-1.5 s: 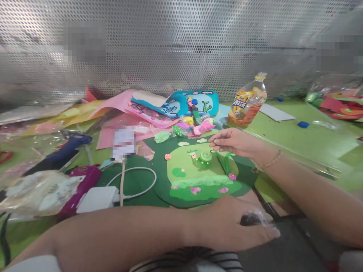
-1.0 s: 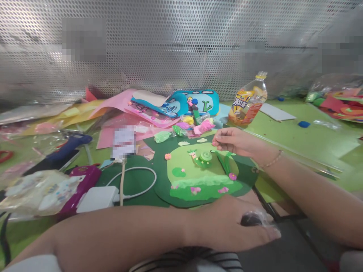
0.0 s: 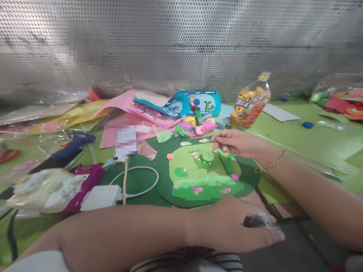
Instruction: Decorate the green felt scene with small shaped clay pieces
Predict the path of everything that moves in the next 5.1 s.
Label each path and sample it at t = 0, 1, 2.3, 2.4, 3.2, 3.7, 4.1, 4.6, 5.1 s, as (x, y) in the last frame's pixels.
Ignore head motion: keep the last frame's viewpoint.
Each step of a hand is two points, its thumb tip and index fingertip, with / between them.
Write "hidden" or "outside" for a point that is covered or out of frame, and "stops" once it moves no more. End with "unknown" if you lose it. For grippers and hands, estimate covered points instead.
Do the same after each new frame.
tiny dark clay piece: (216, 139) (217, 135) (216, 150) (216, 149) (214, 149) (219, 139) (215, 147) (217, 142) (219, 136)
left hand: (285, 238)/(260, 236) (287, 241)/(256, 234) (289, 242)/(258, 235) (290, 242)/(258, 235) (291, 245)/(259, 237) (290, 242)/(259, 237) (293, 246)/(259, 238) (290, 243)/(261, 240) (290, 243)/(260, 238)
right hand: (215, 140)/(212, 141) (217, 135)/(214, 142) (216, 149)/(217, 148) (217, 152)/(217, 148) (216, 151)/(216, 148) (215, 138)/(220, 148) (216, 149)/(214, 145) (215, 141)/(217, 147) (215, 137)/(227, 149)

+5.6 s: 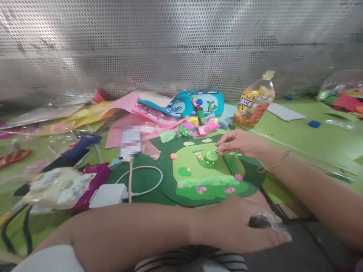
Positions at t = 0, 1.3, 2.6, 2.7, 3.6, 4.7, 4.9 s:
tiny dark clay piece: (217, 147) (222, 134) (218, 146) (216, 146) (217, 148) (219, 138) (219, 144)
right hand: (219, 150)/(219, 147) (218, 136)/(227, 149) (218, 148)/(217, 145) (218, 147)/(215, 145) (218, 151)/(217, 147) (216, 139)/(225, 151) (216, 143)/(221, 149)

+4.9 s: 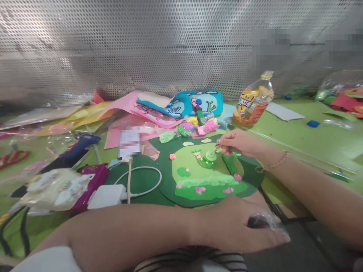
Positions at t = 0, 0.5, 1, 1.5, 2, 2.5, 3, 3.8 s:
right hand: (216, 143)/(220, 149) (216, 147)/(216, 147) (217, 139)/(219, 147) (218, 151)/(216, 146) (218, 144)/(216, 144) (218, 146)/(215, 143) (218, 147)/(219, 145) (218, 148)/(219, 145)

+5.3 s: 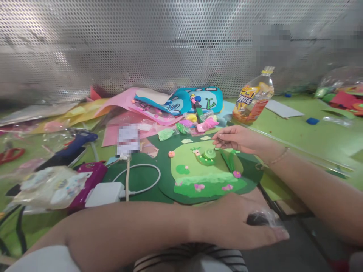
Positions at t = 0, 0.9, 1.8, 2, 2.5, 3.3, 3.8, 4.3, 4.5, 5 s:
tiny dark clay piece: (214, 138) (218, 137) (223, 132) (218, 139) (214, 140) (214, 139) (222, 131) (216, 139) (222, 130) (217, 134)
right hand: (217, 137)/(214, 140) (218, 138)/(217, 141) (218, 130)/(226, 146) (216, 138)/(218, 144) (216, 142)/(212, 140) (217, 141)/(213, 139) (217, 132)/(225, 143) (217, 139)/(215, 140) (218, 130)/(228, 143) (218, 134)/(217, 134)

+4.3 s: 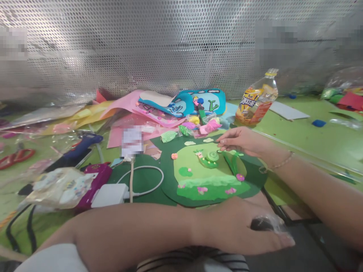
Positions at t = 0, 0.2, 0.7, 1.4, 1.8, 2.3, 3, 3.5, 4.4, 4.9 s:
black clay in clear plastic wrap: (265, 224) (265, 223) (265, 225) (265, 223) (266, 224) (266, 225) (266, 225) (266, 225) (266, 225) (246, 168)
tiny dark clay piece: (219, 142) (224, 132) (220, 137) (218, 139) (226, 130) (219, 141) (219, 142) (220, 143) (220, 139) (223, 133)
left hand: (297, 245)/(269, 243) (298, 247)/(268, 243) (298, 247)/(266, 242) (299, 248)/(268, 243) (296, 247)/(269, 242) (296, 249)/(269, 243) (297, 247)/(266, 241) (299, 248)/(266, 239) (299, 250)/(265, 240) (268, 176)/(252, 173)
right hand: (219, 142)/(218, 143) (221, 132)/(231, 146) (220, 137)/(219, 137) (220, 139)/(219, 138) (222, 129)/(229, 143) (221, 142)/(219, 140) (218, 145)/(219, 146) (224, 144)/(219, 144) (219, 140)/(219, 143) (222, 135)/(220, 133)

